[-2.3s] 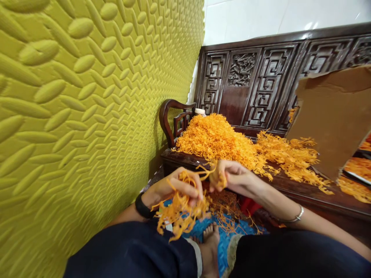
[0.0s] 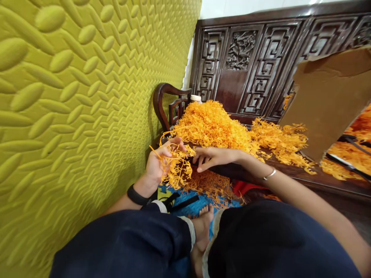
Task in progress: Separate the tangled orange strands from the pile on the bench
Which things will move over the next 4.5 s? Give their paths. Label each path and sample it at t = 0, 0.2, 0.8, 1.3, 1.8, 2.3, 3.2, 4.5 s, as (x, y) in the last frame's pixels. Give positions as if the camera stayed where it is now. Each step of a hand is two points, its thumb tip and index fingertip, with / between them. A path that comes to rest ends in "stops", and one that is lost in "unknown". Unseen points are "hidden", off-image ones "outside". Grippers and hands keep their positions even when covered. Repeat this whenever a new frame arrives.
tangled bunch of orange strands: (177, 165) (181, 168) (201, 211) (228, 230) (231, 259) (223, 257) (195, 195) (187, 181)
left hand: (171, 156)/(180, 140) (178, 153)/(185, 141) (228, 196)/(204, 200) (274, 228)/(256, 212) (274, 276)/(267, 274) (260, 264)/(251, 264) (218, 178)/(209, 171) (209, 166)/(203, 161)
right hand: (198, 174)/(188, 163) (191, 161)/(186, 149) (239, 212)/(262, 218) (285, 241)/(297, 250) outside (302, 264)/(339, 267) (248, 140)/(248, 145) (206, 165)/(209, 166)

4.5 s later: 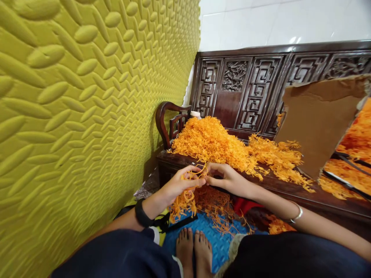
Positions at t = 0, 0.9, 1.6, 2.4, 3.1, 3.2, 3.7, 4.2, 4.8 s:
tangled bunch of orange strands: (185, 196) (199, 221) (189, 189) (188, 186) (186, 191) (187, 193) (190, 200) (187, 203) (194, 193)
small orange sprig: hidden hidden hidden hidden hidden hidden (199, 172) (213, 174) (226, 137)
left hand: (207, 181)/(201, 175) (217, 238)/(212, 234) (193, 168)/(195, 171) (195, 171)/(190, 166) (198, 172)/(197, 170) (197, 172)/(195, 171) (192, 173)/(192, 174) (190, 171)/(188, 178) (186, 164)/(191, 161)
right hand: (204, 180)/(207, 181) (239, 232)/(255, 233) (230, 131)/(230, 132) (191, 177)/(196, 173) (196, 180)/(197, 182) (197, 179)/(198, 182) (201, 176)/(202, 175) (213, 171)/(213, 172) (220, 140)/(222, 137)

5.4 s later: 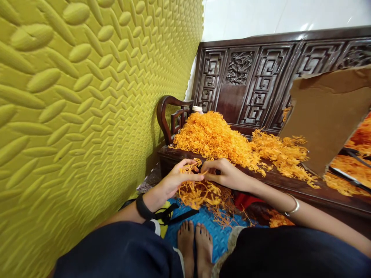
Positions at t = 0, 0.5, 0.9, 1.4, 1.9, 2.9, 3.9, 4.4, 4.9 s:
tangled bunch of orange strands: (196, 189) (186, 201) (183, 207) (188, 194) (202, 191) (192, 180) (202, 195) (193, 211) (194, 196)
small orange sprig: hidden hidden (211, 203) (235, 132) (236, 126) hidden hidden hidden hidden
left hand: (202, 178)/(197, 165) (205, 201)/(204, 197) (200, 216)/(200, 212) (202, 184)/(202, 189) (196, 164)/(201, 166) (182, 155)/(193, 157) (199, 179)/(202, 179) (199, 195)/(200, 202) (191, 169)/(188, 181)
right hand: (202, 177)/(202, 179) (205, 185)/(208, 187) (213, 201)/(211, 202) (238, 130)/(237, 129) (237, 128)/(238, 119) (192, 179)/(189, 171) (201, 177)/(204, 176) (206, 187)/(207, 187) (227, 135)/(230, 128)

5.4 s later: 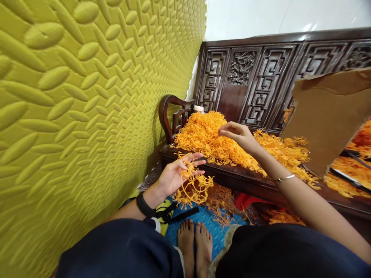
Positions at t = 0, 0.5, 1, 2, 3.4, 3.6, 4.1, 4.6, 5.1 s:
tangled bunch of orange strands: (192, 185) (189, 185) (197, 198) (196, 186) (194, 183) (189, 181) (191, 189) (184, 197) (194, 185)
small orange sprig: hidden hidden hidden hidden hidden hidden (206, 177) (228, 170) (239, 127)
left hand: (187, 169)/(200, 157) (193, 175)/(203, 162) (204, 187)/(201, 191) (191, 159)/(203, 158) (203, 178)/(196, 172) (202, 178)/(200, 171) (204, 186)/(200, 187) (195, 193)/(186, 198) (188, 171)/(203, 156)
right hand: (220, 134)/(219, 135) (197, 175)/(201, 176) (202, 180)/(205, 181) (223, 135)/(222, 133) (201, 173)/(203, 173) (203, 172)/(205, 172) (205, 185)/(209, 180) (230, 169)/(228, 170) (237, 130)/(240, 127)

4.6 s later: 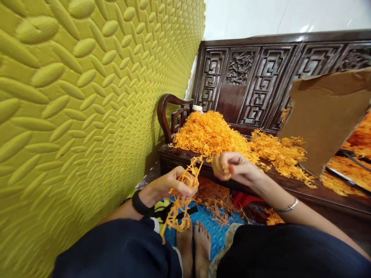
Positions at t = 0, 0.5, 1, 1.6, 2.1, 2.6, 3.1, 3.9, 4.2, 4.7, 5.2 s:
tangled bunch of orange strands: (182, 197) (193, 184) (192, 179) (196, 185) (196, 185) (196, 184) (196, 192) (197, 190) (199, 192) (201, 182) (190, 171)
small orange sprig: (226, 169) (238, 127) hidden hidden hidden hidden hidden hidden hidden hidden hidden
left hand: (193, 192)/(184, 197) (186, 170)/(201, 156) (180, 177)/(196, 148) (198, 173)/(203, 158) (200, 189)/(200, 188) (206, 187)/(204, 184) (198, 191)/(196, 193) (201, 194)/(200, 190) (194, 192)/(196, 193) (196, 183)/(196, 183) (194, 167)/(195, 167)
right hand: (229, 168)/(226, 169) (236, 129)/(238, 127) (217, 133)/(220, 133) (198, 179)/(198, 179) (201, 183)/(203, 183) (201, 179)/(208, 181) (205, 193)/(211, 195) (199, 186)/(205, 189) (205, 187)/(210, 190) (222, 151)/(224, 155) (222, 133)/(223, 129)

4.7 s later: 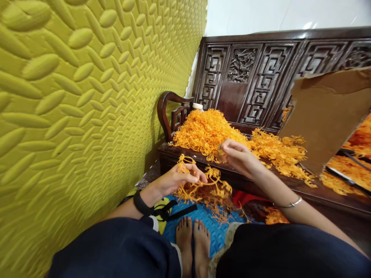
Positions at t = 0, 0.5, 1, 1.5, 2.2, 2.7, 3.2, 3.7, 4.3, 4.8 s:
tangled bunch of orange strands: (202, 181) (191, 170) (182, 168) (186, 170) (182, 163) (183, 161) (181, 162) (182, 172) (187, 169) (190, 196)
left hand: (197, 182)/(197, 182) (195, 166)/(196, 165) (181, 151)/(187, 153) (177, 150)/(182, 162) (175, 147)/(181, 156) (174, 147)/(179, 155) (172, 148)/(177, 156) (179, 154)/(179, 163) (181, 170)/(181, 171) (176, 179)/(173, 193)
right hand: (224, 150)/(225, 154) (223, 131)/(225, 127) (183, 183)/(192, 185) (193, 183)/(205, 192) (236, 130)/(237, 118) (233, 129)/(230, 127) (183, 179)/(188, 177) (192, 193)/(199, 196) (232, 130)/(236, 128) (207, 146)/(205, 146)

